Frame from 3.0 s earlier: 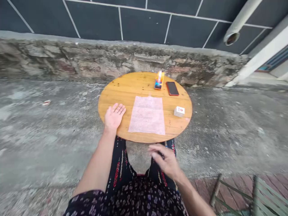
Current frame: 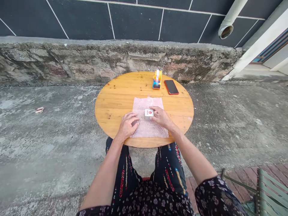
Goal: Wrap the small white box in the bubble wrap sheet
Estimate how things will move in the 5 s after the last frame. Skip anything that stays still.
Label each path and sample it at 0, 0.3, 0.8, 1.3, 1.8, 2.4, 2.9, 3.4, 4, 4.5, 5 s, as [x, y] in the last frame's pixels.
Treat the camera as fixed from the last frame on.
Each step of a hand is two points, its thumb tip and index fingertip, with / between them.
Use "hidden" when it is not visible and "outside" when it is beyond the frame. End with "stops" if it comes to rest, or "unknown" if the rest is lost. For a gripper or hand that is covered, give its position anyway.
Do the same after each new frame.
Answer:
pink bubble wrap sheet: [149, 118] [149, 118] [149, 118] [149, 118] [149, 111] [151, 108] [152, 109] [152, 109] [151, 108] stops
left hand: [138, 123]/[140, 120] [138, 123]/[140, 120] [136, 122]/[139, 119] [135, 121]/[137, 119] [149, 128]/[152, 122] [149, 115]/[151, 115] [150, 112]/[150, 114] [151, 113]/[150, 113] [149, 112]/[149, 109] [144, 113]/[147, 110] [130, 123]/[128, 121]
right hand: [152, 118]/[148, 108] [151, 118]/[149, 108] [159, 121]/[158, 113] [157, 136]/[154, 136] [158, 123]/[155, 124] [153, 110]/[149, 110] [153, 112]/[151, 113] [160, 112]/[158, 106] [159, 114]/[155, 113] [153, 117]/[148, 117] [153, 118]/[149, 117]

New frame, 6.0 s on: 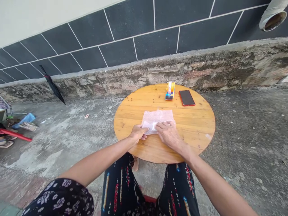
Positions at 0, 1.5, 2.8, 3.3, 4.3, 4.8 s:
pink bubble wrap sheet: [158, 121] [160, 121] [159, 119] [161, 122] [163, 122] [162, 120]
left hand: [149, 128]/[147, 129] [151, 125]/[151, 126] [154, 130]/[157, 131] [153, 130]/[156, 133] [154, 131]/[161, 133] [156, 131]/[162, 134]
right hand: [158, 130]/[155, 130] [158, 131]/[155, 130] [162, 131]/[156, 126] [175, 132]/[175, 129] [169, 130]/[171, 135] [166, 130]/[167, 132]

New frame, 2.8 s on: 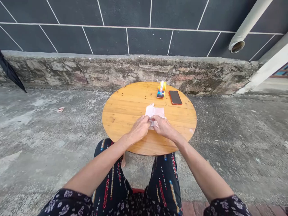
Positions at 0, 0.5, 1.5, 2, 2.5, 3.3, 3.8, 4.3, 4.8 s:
left hand: [149, 125]/[151, 126] [148, 125]/[150, 128] [149, 126]/[155, 128] [151, 125]/[156, 129] [149, 123]/[157, 122] [148, 125]/[153, 116] [145, 126]/[151, 114] [147, 124]/[152, 116] [144, 120]/[147, 118]
right hand: [156, 126]/[151, 121] [168, 127]/[167, 125] [162, 126]/[164, 130] [160, 125]/[160, 127] [157, 123]/[157, 126] [151, 123]/[150, 125] [155, 125]/[151, 117] [152, 123]/[149, 120] [150, 124]/[148, 120]

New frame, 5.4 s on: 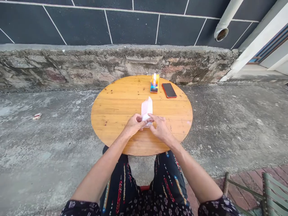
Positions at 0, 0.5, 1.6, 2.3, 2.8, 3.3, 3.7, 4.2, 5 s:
pink bubble wrap sheet: [147, 112] [149, 118] [148, 125] [147, 123] [147, 123] [148, 123] stops
left hand: [148, 121]/[143, 120] [148, 127]/[145, 125] [148, 134]/[150, 130] [146, 135]/[150, 129] [147, 134]/[152, 131] [148, 133]/[151, 134] stops
right hand: [152, 125]/[147, 115] [154, 130]/[152, 126] [154, 124]/[150, 125] [149, 124]/[148, 127] [149, 124]/[146, 128] [152, 125]/[147, 124] [152, 125]/[148, 126] [155, 137]/[149, 126] [152, 139]/[150, 127]

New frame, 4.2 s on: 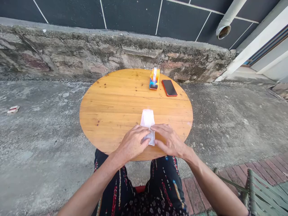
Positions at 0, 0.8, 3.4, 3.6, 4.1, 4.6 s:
left hand: [149, 138]/[153, 135] [149, 136]/[153, 137] [144, 136]/[150, 124] [144, 135]/[149, 126] [145, 133]/[148, 123] [146, 120]/[149, 119]

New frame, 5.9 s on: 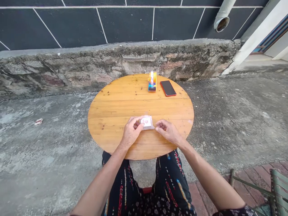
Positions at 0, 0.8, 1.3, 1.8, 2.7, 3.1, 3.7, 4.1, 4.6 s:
right hand: [156, 127]/[155, 125] [157, 118]/[154, 118] [148, 111]/[150, 115] [146, 114]/[147, 116] [147, 115]/[147, 118] [148, 116]/[146, 119] [148, 118]/[144, 120] [148, 120]/[143, 121] [157, 126]/[153, 124]

